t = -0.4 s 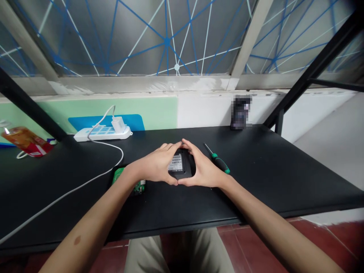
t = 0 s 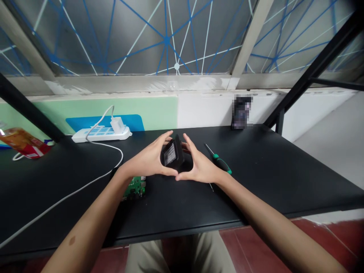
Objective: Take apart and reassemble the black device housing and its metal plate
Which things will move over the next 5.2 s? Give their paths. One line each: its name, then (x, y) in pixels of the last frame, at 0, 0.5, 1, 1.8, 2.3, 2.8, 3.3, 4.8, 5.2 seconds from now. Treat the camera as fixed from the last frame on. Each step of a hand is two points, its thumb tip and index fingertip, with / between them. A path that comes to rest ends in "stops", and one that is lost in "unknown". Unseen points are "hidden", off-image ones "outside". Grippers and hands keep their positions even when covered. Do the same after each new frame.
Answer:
black cover with metal plate: (174, 155) (171, 149) (171, 148) (170, 150) (173, 150) (172, 153) (174, 149) (169, 147) (169, 147)
left hand: (178, 174)/(172, 131) (175, 168)/(168, 126) (171, 164)/(163, 124) (168, 165)/(163, 129) (169, 164)/(164, 132) (170, 170)/(166, 134) (169, 164)/(163, 132) stops
right hand: (176, 182)/(184, 132) (167, 180)/(176, 130) (171, 172)/(181, 128) (174, 169)/(182, 128) (177, 169)/(184, 130) (182, 171)/(180, 131) (179, 165)/(183, 129) (170, 167)/(166, 142) (166, 169)/(166, 145)

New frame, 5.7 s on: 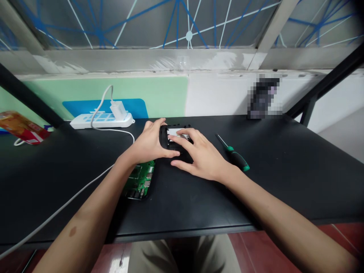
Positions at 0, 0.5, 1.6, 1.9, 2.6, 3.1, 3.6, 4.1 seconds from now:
black cover with metal plate: (177, 137) (176, 134) (186, 176) stops
yellow and black screwdriver: (220, 175) (220, 175) (209, 149) (209, 146) (212, 135) (209, 138) (208, 140) (203, 142)
left hand: (178, 154)/(167, 120) (177, 152)/(162, 118) (184, 204)/(175, 153) (185, 204)/(179, 157) (186, 206)/(183, 158) stops
right hand: (173, 165)/(169, 140) (198, 131)/(198, 126) (202, 146)/(204, 139) (201, 142)/(200, 135) (209, 131)/(216, 112) (206, 136)/(216, 116) (203, 139)/(213, 120) (206, 138)/(207, 122)

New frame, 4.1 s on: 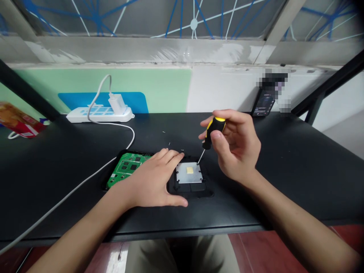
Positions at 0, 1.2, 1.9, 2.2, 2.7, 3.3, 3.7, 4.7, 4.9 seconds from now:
right hand: (212, 133)/(213, 115) (203, 144)/(212, 120) (218, 133)/(213, 119) (201, 137)/(212, 119) (214, 136)/(213, 117) (228, 134)/(217, 118) (202, 136)/(213, 119) (218, 134)/(213, 119) (201, 140)/(212, 124)

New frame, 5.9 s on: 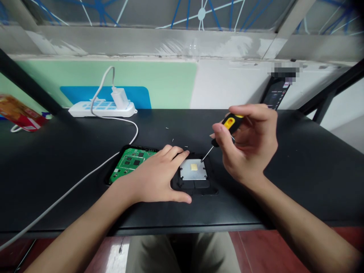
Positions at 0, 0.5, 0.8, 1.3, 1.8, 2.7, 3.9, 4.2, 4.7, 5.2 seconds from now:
yellow and black screwdriver: (224, 131) (226, 133) (226, 130) (226, 133) (228, 133) (228, 127) (224, 122) stops
right hand: (217, 130)/(230, 107) (213, 133)/(230, 112) (231, 129)/(237, 105) (213, 135)/(231, 110) (221, 130)/(230, 109) (236, 117)/(234, 96) (225, 117)/(239, 94) (227, 117)/(239, 95) (229, 117)/(241, 94) (230, 116)/(242, 94)

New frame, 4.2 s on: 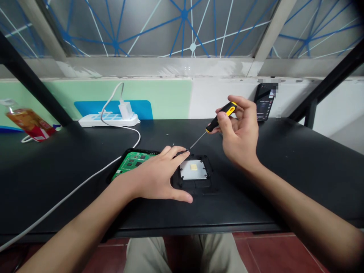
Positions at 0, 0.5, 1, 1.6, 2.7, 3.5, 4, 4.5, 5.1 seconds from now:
yellow and black screwdriver: (217, 122) (217, 121) (217, 121) (220, 119) (218, 136) (221, 139) stops
right hand: (219, 116)/(227, 98) (221, 115)/(228, 97) (222, 114)/(229, 97) (224, 110)/(233, 96) (216, 128)/(220, 109) (215, 127)/(223, 114) (229, 129)/(220, 119) (228, 123)/(222, 114) (229, 123)/(226, 117)

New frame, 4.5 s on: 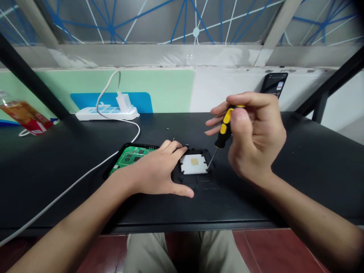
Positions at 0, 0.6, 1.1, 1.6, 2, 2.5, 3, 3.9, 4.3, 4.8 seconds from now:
yellow and black screwdriver: (225, 131) (228, 132) (227, 133) (227, 133) (230, 131) (228, 132) (228, 132) (234, 129) (234, 129) (229, 130)
right hand: (235, 113)/(229, 103) (237, 114)/(234, 105) (219, 118)/(228, 105) (220, 125)/(226, 107) (246, 115)/(236, 100) (210, 124)/(228, 108) (225, 121)/(227, 108) (249, 113)/(237, 100) (250, 114)/(243, 96) (226, 119)/(234, 93)

